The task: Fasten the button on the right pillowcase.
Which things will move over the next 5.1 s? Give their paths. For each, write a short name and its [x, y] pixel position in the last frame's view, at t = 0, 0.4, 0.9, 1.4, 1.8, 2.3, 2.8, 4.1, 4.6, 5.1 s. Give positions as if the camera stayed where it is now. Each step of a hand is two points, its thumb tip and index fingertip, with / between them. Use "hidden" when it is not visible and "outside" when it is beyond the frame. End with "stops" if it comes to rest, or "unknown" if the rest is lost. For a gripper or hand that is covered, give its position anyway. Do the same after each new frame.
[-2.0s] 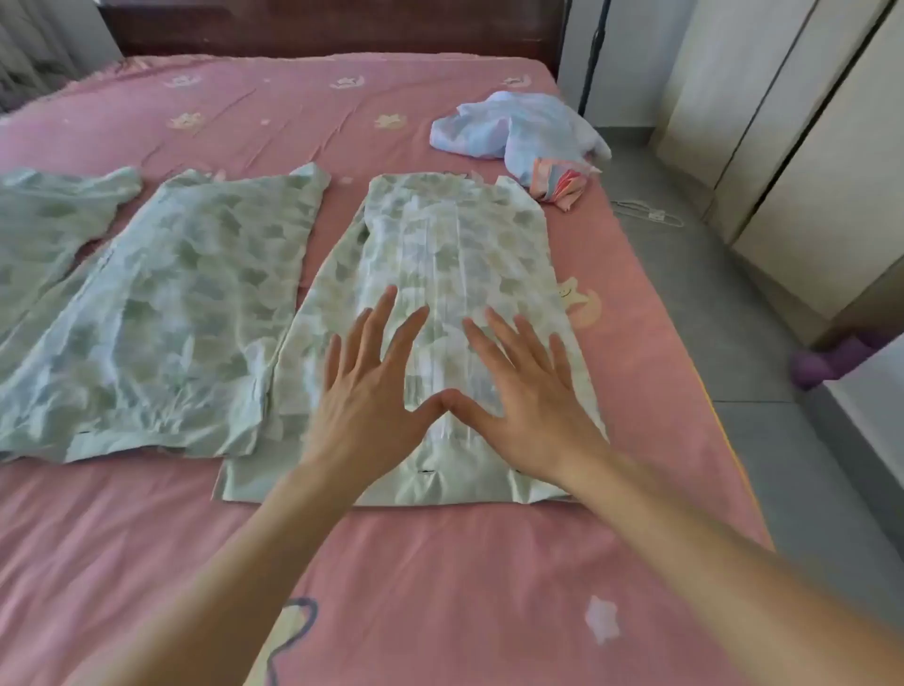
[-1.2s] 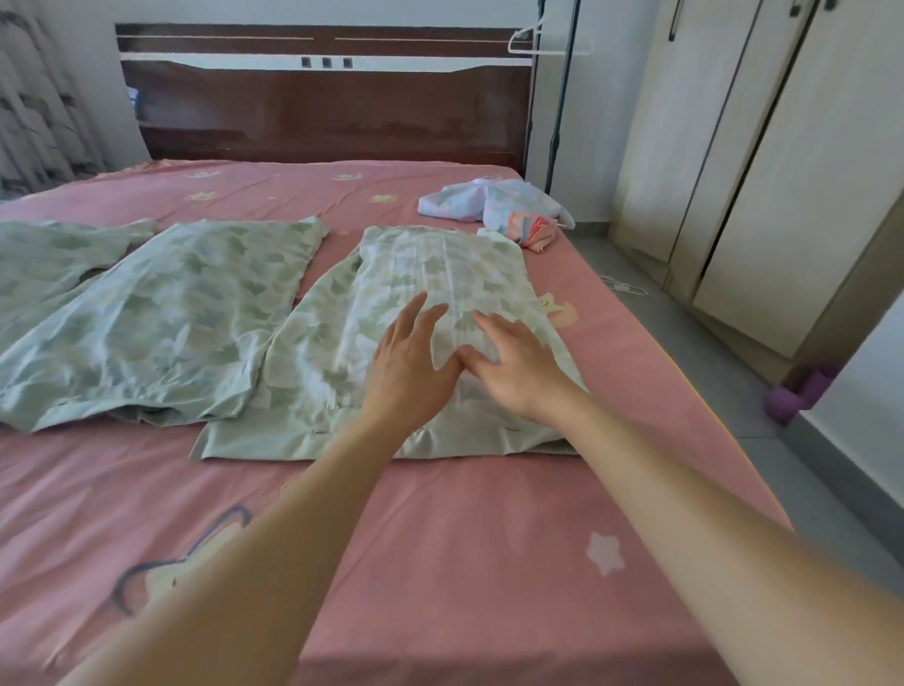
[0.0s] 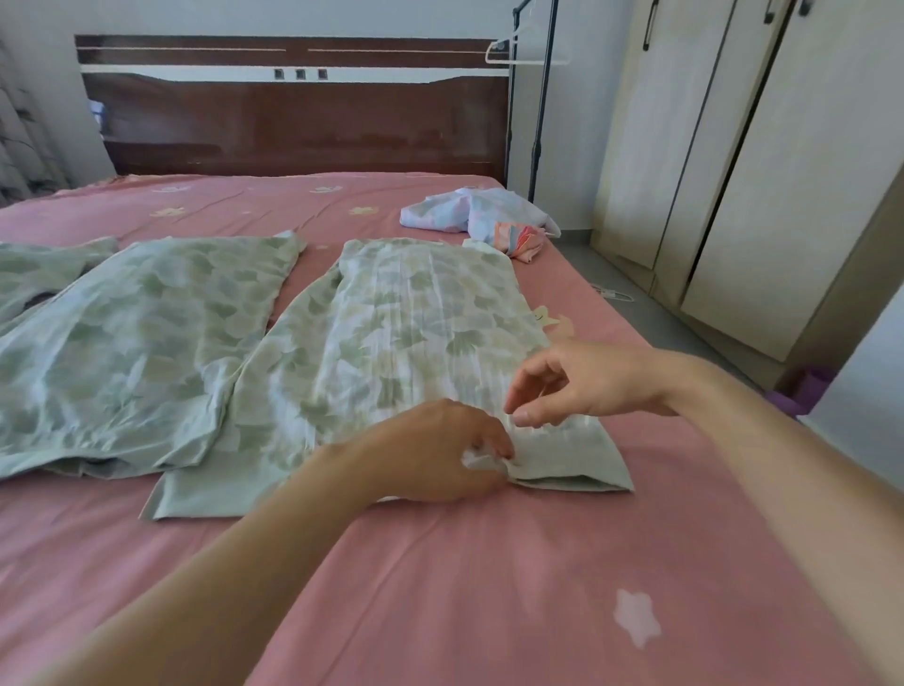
left hand: [507, 473]/[517, 452] [519, 443]/[509, 435] [499, 413]/[484, 432] [489, 414]/[498, 415] [488, 429]/[506, 422] [497, 439]/[496, 421] [498, 435]/[494, 417] [492, 431]/[496, 417] [459, 449]/[497, 436] [411, 449]/[432, 439]
right hand: [513, 420]/[506, 412] [529, 425]/[520, 423] [491, 467]/[510, 450] [502, 473]/[508, 462] [510, 427]/[519, 438] [506, 439]/[503, 417] [492, 438]/[505, 428] [506, 440]/[517, 440] [586, 428]/[552, 429] [564, 478]/[556, 441]

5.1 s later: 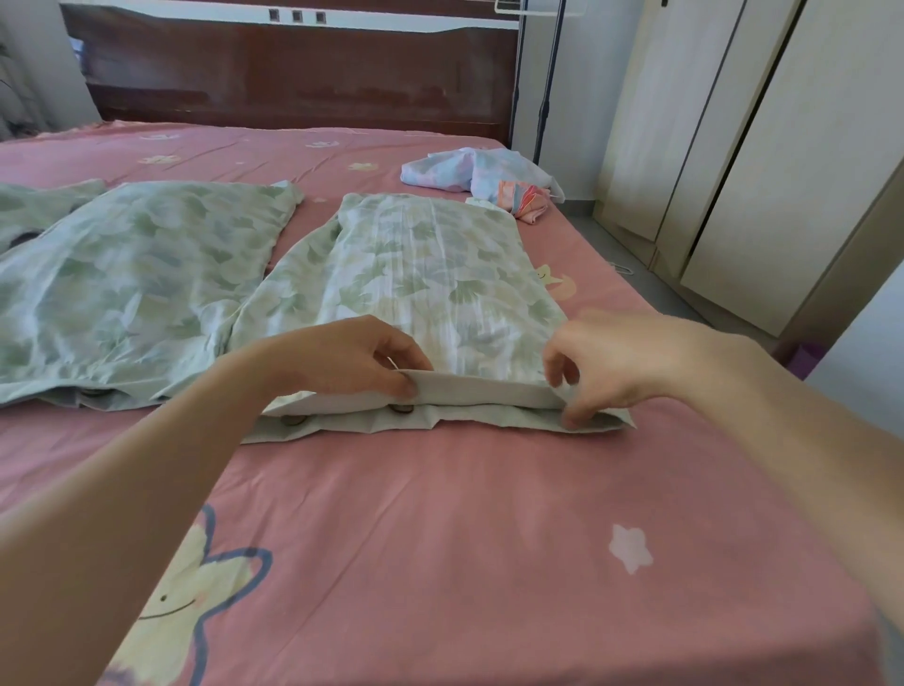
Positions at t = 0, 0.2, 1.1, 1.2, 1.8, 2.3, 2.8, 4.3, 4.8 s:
left hand: [412, 392]/[434, 383] [407, 379]/[418, 378] [395, 404]/[417, 367] [399, 405]/[418, 375] [396, 384]/[409, 383] [403, 400]/[407, 390] [411, 397]/[411, 393] [416, 394]/[415, 383] [380, 376]/[390, 391]
right hand: [564, 424]/[557, 389] [458, 397]/[482, 380] [397, 419]/[407, 398] [398, 413]/[406, 402] [414, 380]/[433, 394] [414, 377]/[439, 391] [418, 374]/[441, 389] [412, 404]/[426, 404] [418, 389]/[423, 388]

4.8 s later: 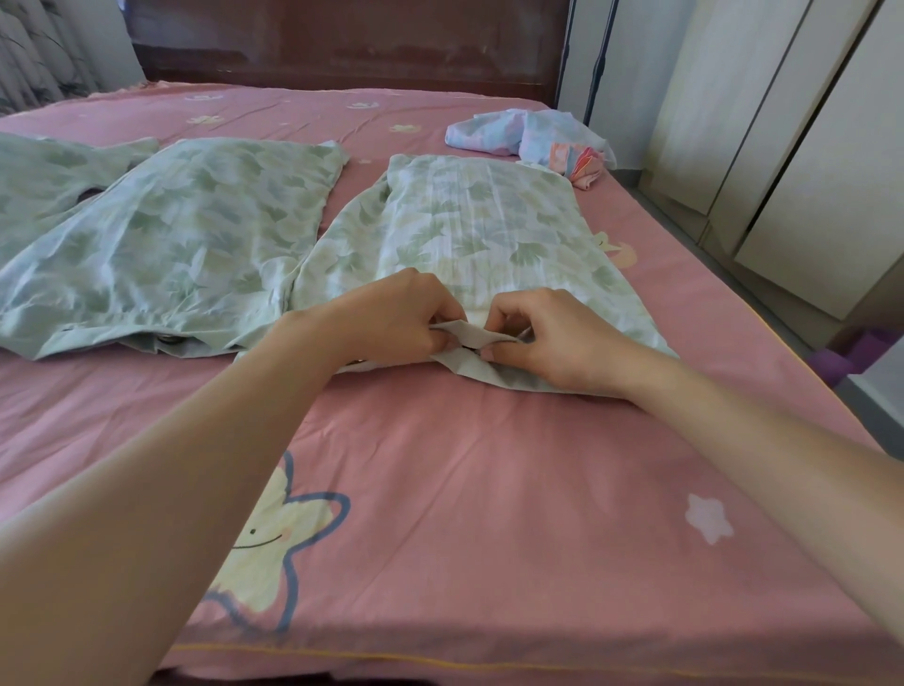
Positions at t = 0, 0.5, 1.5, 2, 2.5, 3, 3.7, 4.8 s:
left hand: [443, 336]/[452, 351] [400, 350]/[447, 349] [365, 330]/[353, 348] [362, 328]/[341, 347] [366, 334]/[368, 348] [369, 358]/[373, 353] [361, 359]/[374, 349] [320, 352]/[370, 347]
right hand: [483, 350]/[490, 349] [525, 363]/[494, 365] [398, 310]/[388, 308] [370, 361]/[378, 365] [374, 348]/[390, 355] [374, 351]/[381, 347] [373, 357]/[378, 327] [422, 363]/[405, 350]

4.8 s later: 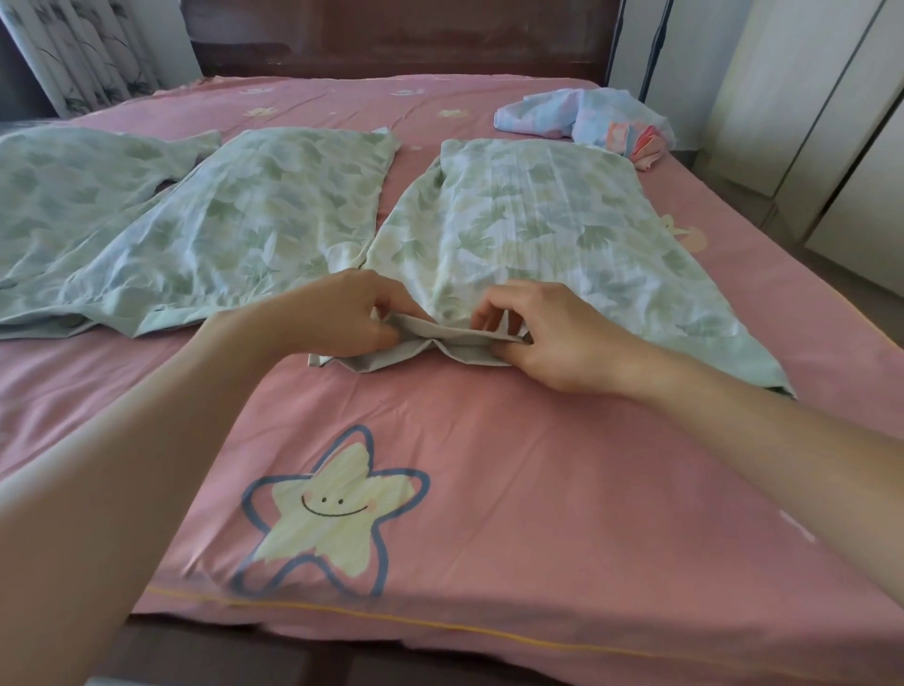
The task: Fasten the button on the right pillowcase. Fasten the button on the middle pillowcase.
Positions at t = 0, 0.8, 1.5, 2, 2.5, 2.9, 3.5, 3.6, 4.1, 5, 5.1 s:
green leaf-print pillowcase: [268, 216] [268, 216] [268, 216] [268, 216] [268, 216] [268, 216] [268, 216] [268, 216] [249, 224] [228, 230] [228, 231]
left hand: [391, 334]/[439, 330] [450, 359]/[455, 351] [369, 348]/[438, 340] [412, 367]/[452, 339] [397, 377]/[428, 331] [389, 348]/[412, 309] [220, 318]/[246, 284] [210, 317]/[240, 292] [236, 309]/[247, 308] [230, 297]/[240, 302] [229, 294]/[240, 302]
right hand: [491, 346]/[475, 333] [561, 342]/[539, 325] [737, 380]/[676, 374] [642, 379]/[589, 354] [544, 386]/[517, 332] [480, 376]/[451, 318] [288, 330]/[282, 282] [276, 326]/[272, 282] [246, 317]/[239, 301] [232, 320]/[239, 315] [228, 317]/[242, 314]

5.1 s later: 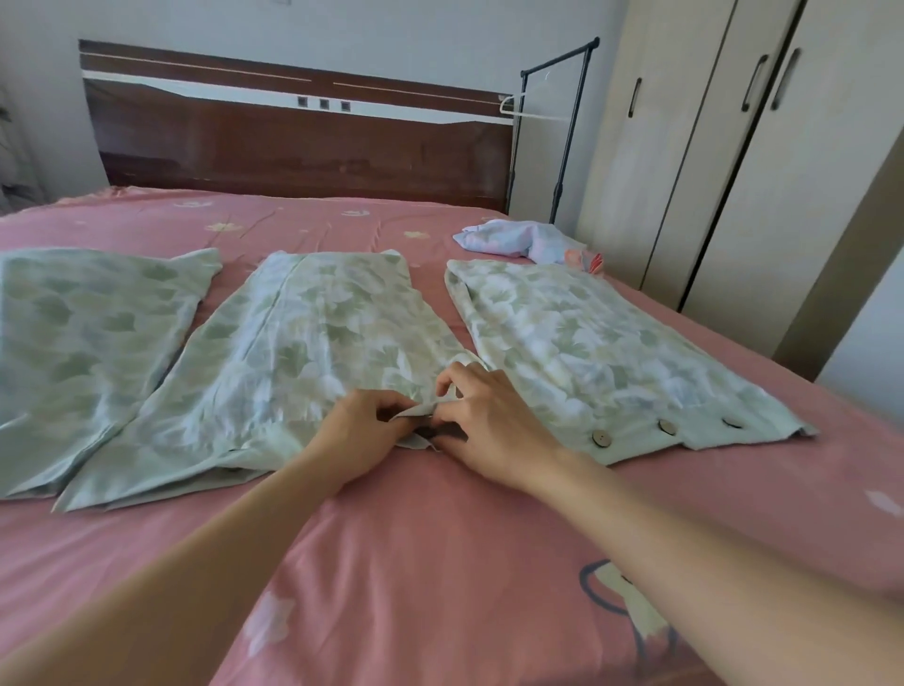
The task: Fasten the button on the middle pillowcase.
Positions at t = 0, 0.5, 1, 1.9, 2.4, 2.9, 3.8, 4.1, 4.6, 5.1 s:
green leaf-print pillowcase: [316, 351] [321, 350] [322, 349] [324, 344] [327, 345] [326, 344] [326, 343] stops
left hand: [421, 411]/[432, 418] [427, 414]/[433, 406] [405, 421]/[428, 424] [421, 421]/[415, 413] [421, 410]/[416, 407] [413, 410]/[422, 407] [327, 445]/[375, 419] [299, 431]/[333, 411] [320, 403]/[331, 405] [332, 427]/[333, 397]
right hand: [430, 434]/[432, 429] [432, 431]/[429, 428] [439, 414]/[442, 415] [428, 414]/[422, 394] [435, 419]/[434, 421] [440, 415]/[431, 416] [506, 431]/[480, 437] [412, 437]/[404, 405] [355, 425]/[340, 426] [339, 442]/[343, 427]

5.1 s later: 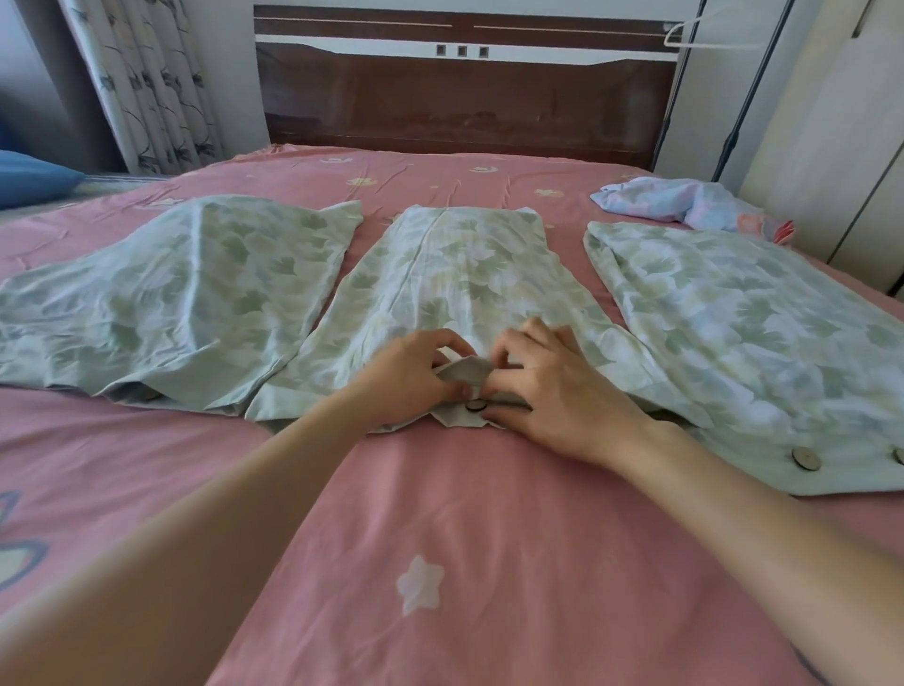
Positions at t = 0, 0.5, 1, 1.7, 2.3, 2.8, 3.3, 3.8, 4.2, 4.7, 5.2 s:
left hand: [474, 391]/[476, 361] [466, 381]/[464, 383] [457, 387]/[467, 397] [476, 402]/[475, 381] [476, 398]/[477, 377] [481, 395]/[477, 379] [454, 391]/[469, 387] [370, 393]/[380, 391] [377, 367]/[366, 388] [377, 375]/[380, 376] [371, 390]/[379, 383]
right hand: [482, 409]/[486, 394] [488, 381]/[501, 397] [499, 374]/[499, 388] [482, 390]/[476, 351] [483, 393]/[480, 390] [483, 406]/[490, 402] [527, 384]/[499, 385] [540, 398]/[518, 409] [392, 403]/[374, 407] [376, 410]/[383, 404] [373, 399]/[380, 380]

